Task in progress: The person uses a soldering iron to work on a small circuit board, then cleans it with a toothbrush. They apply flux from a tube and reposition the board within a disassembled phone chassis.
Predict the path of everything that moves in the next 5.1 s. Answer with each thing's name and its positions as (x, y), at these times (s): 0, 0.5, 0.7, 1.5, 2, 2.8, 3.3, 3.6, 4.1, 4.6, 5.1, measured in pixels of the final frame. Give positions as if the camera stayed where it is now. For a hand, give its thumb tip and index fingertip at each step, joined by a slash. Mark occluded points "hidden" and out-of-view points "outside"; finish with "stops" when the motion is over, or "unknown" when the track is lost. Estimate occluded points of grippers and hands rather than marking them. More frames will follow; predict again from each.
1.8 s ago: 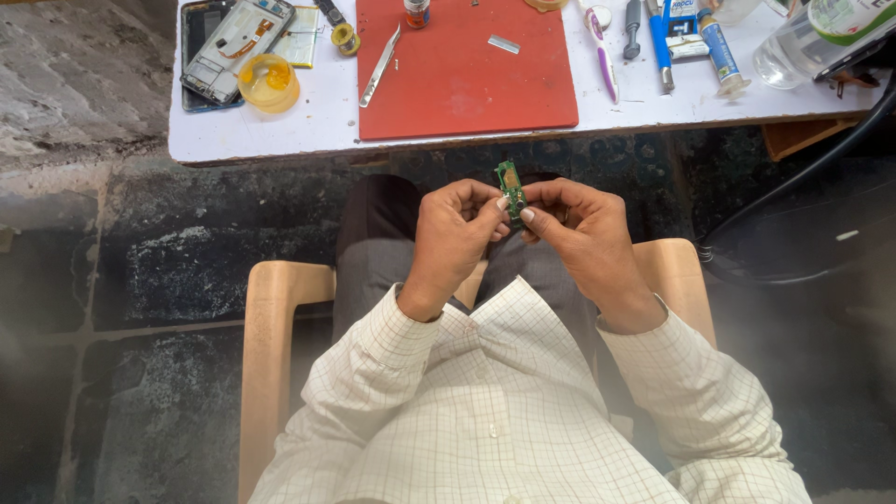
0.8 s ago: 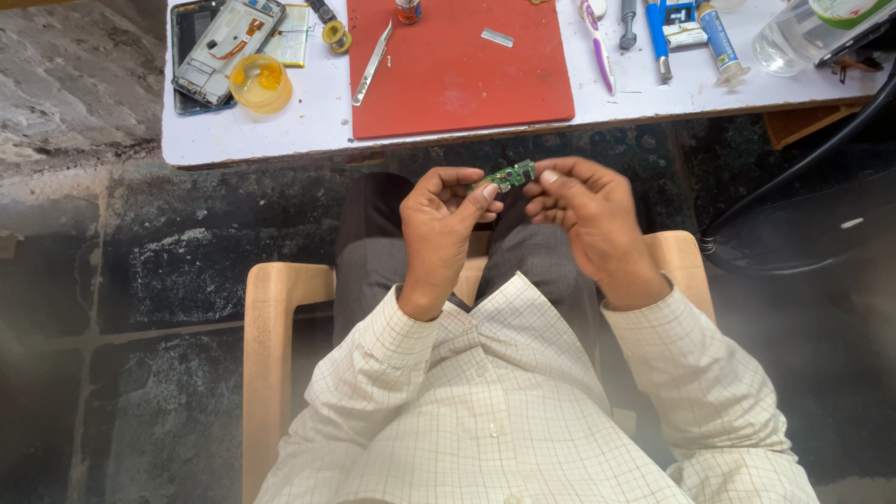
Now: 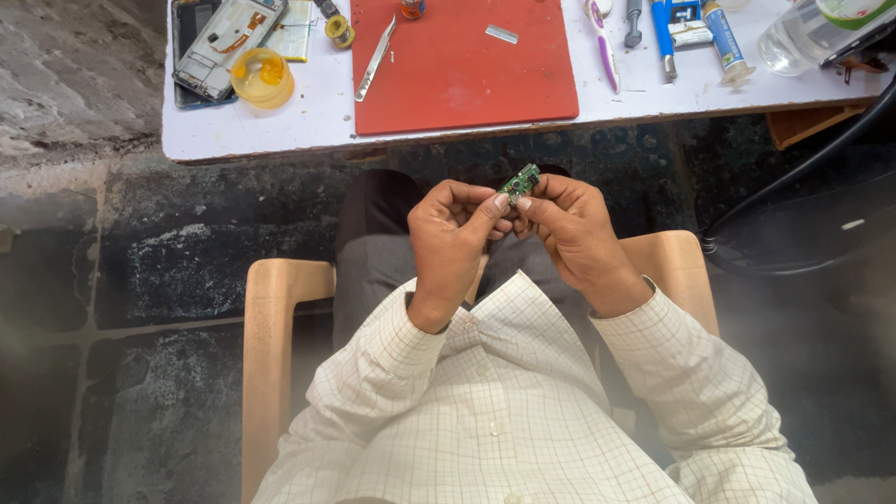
small green circuit board: (518, 185) (512, 196) (509, 209) (511, 211) (509, 207) (512, 208) (512, 206) (512, 207) (513, 204) (507, 181) (463, 78)
left hand: (500, 196)/(495, 195) (506, 207)/(495, 203) (518, 223)/(490, 181) (528, 230)/(497, 180) (502, 208)/(489, 189) (489, 205)/(490, 190) (489, 203)/(489, 192) (489, 203)/(490, 191) (494, 205)/(492, 188) (476, 180)/(471, 164) (440, 82)/(436, 71)
right hand: (521, 199)/(515, 200) (527, 199)/(520, 197) (528, 203)/(518, 198) (532, 204)/(519, 201) (535, 199)/(526, 191) (540, 195)/(529, 191) (539, 195)/(529, 193) (540, 195)/(529, 192) (543, 192)/(532, 188) (552, 177)/(540, 175) (585, 160)/(574, 157)

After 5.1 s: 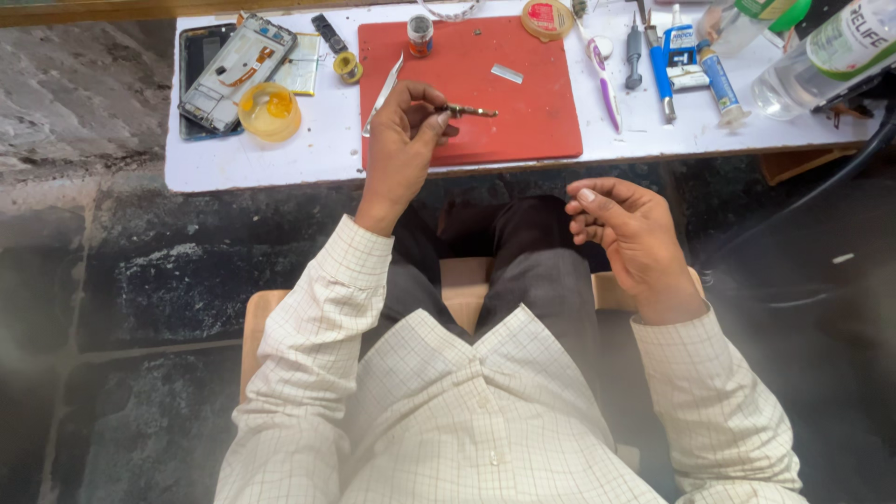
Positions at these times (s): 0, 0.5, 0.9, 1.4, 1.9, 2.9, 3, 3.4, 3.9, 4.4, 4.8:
purple and white toothbrush: (603, 76) (603, 76) (591, 65) (606, 73) (538, 148) (497, 138) (495, 138) (495, 133) (559, 104) (569, 49) (575, 41)
left hand: (445, 114)/(441, 102) (451, 128)/(443, 120) (451, 127)/(448, 113) (468, 129)/(452, 108) (483, 129)/(457, 118) (462, 128)/(462, 116) (461, 129)/(462, 117) (462, 128)/(461, 118) (463, 125)/(462, 115) (461, 123)/(460, 114) (456, 120)/(456, 110)
right hand: (587, 195)/(575, 190) (633, 123)/(639, 113) (601, 101)/(613, 83) (612, 128)/(626, 120) (553, 197)/(556, 174) (526, 190)/(525, 164) (527, 191)/(526, 164) (533, 190)/(528, 163) (586, 157)/(588, 133) (592, 100)/(599, 81) (584, 83)/(597, 73)

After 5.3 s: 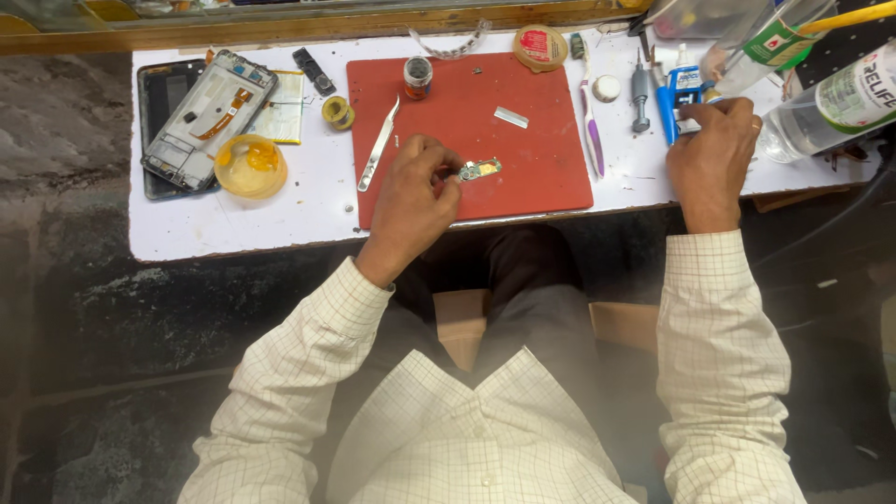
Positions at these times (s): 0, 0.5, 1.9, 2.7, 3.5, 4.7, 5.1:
blue and white glue tube: (686, 91) (698, 85) (525, 275) (508, 280) (557, 269) (518, 186) (492, 174)
small white tube cap: (683, 55) hidden hidden (475, 273) hidden hidden hidden
left hand: (452, 178)/(458, 168) (460, 168)/(453, 158) (475, 278)/(487, 267) (487, 290)/(477, 270) (424, 192)/(428, 183) (466, 163)/(458, 158) (466, 162)/(459, 156)
right hand: (696, 141)/(686, 116) (724, 114)/(721, 99) (558, 284)/(537, 254) (516, 286)/(517, 266) (562, 278)/(570, 259) (521, 194)/(529, 171) (500, 177)/(509, 157)

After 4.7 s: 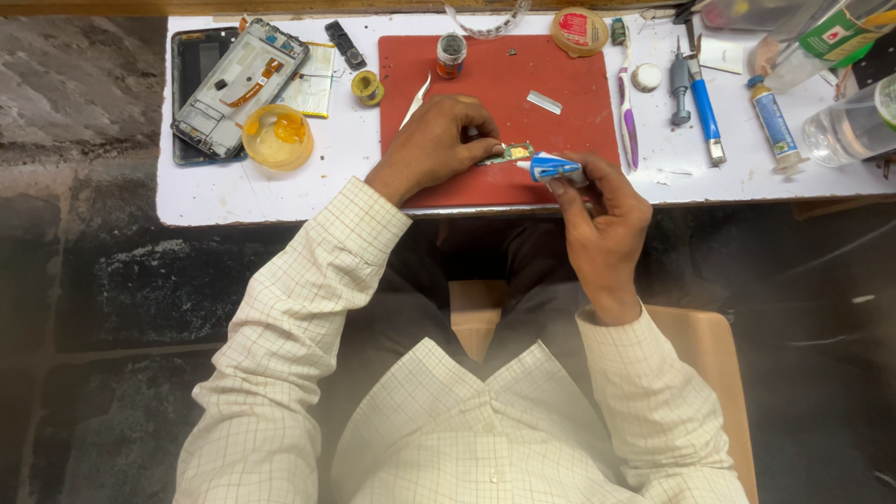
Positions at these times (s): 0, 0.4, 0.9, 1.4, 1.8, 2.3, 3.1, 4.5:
blue and white glue tube: (556, 169) (536, 157) (528, 156) (528, 154) (526, 156) (526, 155) (526, 155) (658, 118)
left hand: (498, 148)/(489, 143) (498, 147)/(490, 140) (499, 146)/(490, 141) (498, 146)/(489, 141) (499, 147)/(490, 141) (499, 147)/(490, 141) (499, 147)/(489, 143) (475, 150)/(491, 152)
right hand: (554, 181)/(564, 157) (534, 162)/(545, 142) (529, 161)/(538, 142) (528, 159)/(537, 140) (529, 159)/(539, 142) (527, 160)/(535, 142) (526, 159)/(535, 142) (661, 125)/(696, 103)

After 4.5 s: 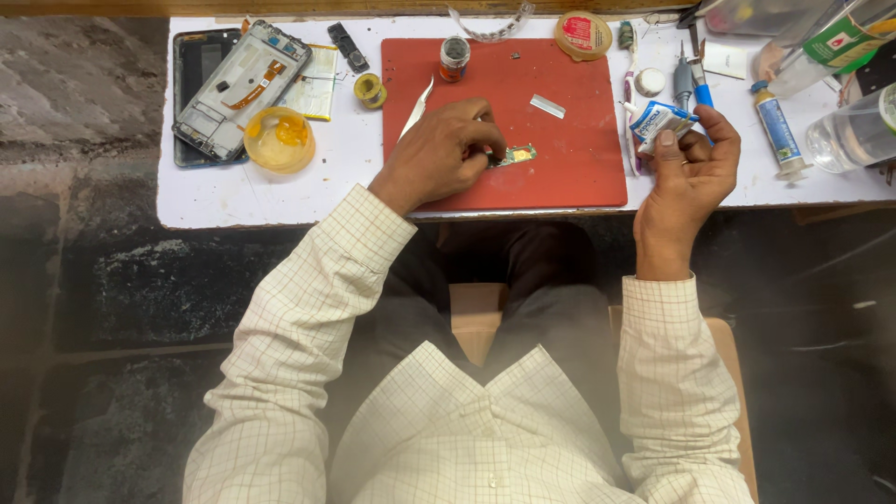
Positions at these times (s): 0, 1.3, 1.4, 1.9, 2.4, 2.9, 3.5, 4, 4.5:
blue and white glue tube: (661, 125) (660, 124) (661, 124) (657, 125) (678, 129) (466, 278) (464, 322) (468, 313) (481, 328)
small white tube cap: hidden hidden hidden hidden hidden (463, 294) (495, 323) (518, 346) (519, 330)
left hand: (478, 154)/(494, 156) (477, 152)/(497, 151) (478, 152)/(499, 151) (478, 156)/(502, 154) (476, 131)/(494, 105) (505, 281)/(497, 258) (477, 316)/(496, 303) (476, 311)/(480, 279) (491, 331)/(488, 294)
right hand: (664, 131)/(699, 110) (660, 132)/(697, 110) (660, 132)/(697, 110) (659, 132)/(695, 111) (678, 146)/(714, 131) (492, 310)/(508, 281) (485, 336)/(489, 317) (513, 348)/(518, 324) (510, 337)/(502, 314)

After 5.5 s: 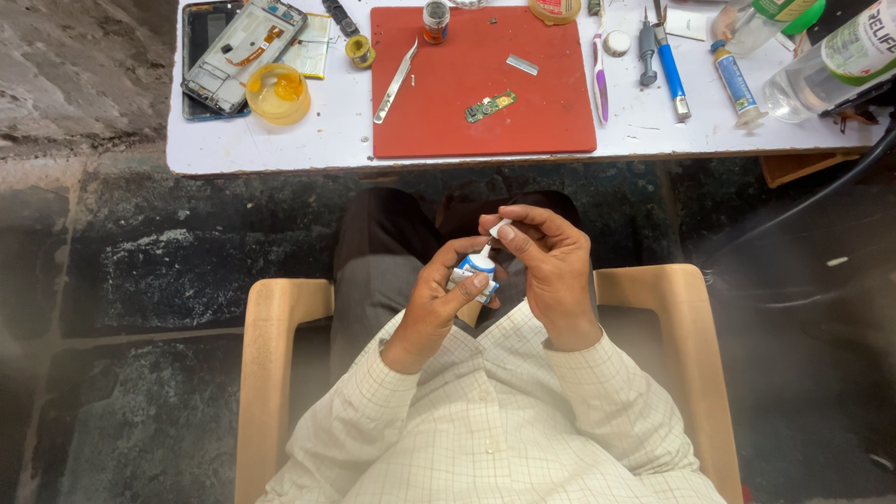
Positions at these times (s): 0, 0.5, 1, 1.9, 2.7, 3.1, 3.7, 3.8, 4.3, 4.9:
blue and white glue tube: (475, 276) (474, 276) (474, 276) (475, 277) (475, 277) (476, 277) (467, 275) (465, 275) (457, 277) (526, 209)
small white tube cap: (500, 228) (503, 227) (500, 228) (502, 230) (503, 231) (504, 232) (487, 252) (483, 256) (518, 223) (562, 182)
left hand: (484, 276)/(492, 244) (484, 276)/(492, 244) (485, 276)/(493, 244) (485, 276)/(493, 244) (486, 277)/(494, 245) (486, 277)/(496, 245) (479, 276)/(469, 235) (479, 277)/(468, 233) (476, 287)/(468, 223) (521, 254)/(492, 172)
right hand: (506, 229)/(504, 211) (510, 229)/(508, 211) (506, 231)/(505, 213) (507, 231)/(504, 215) (509, 230)/(505, 214) (507, 231)/(503, 216) (501, 245)/(486, 227) (497, 251)/(483, 239) (479, 255)/(489, 266) (554, 201)/(552, 189)

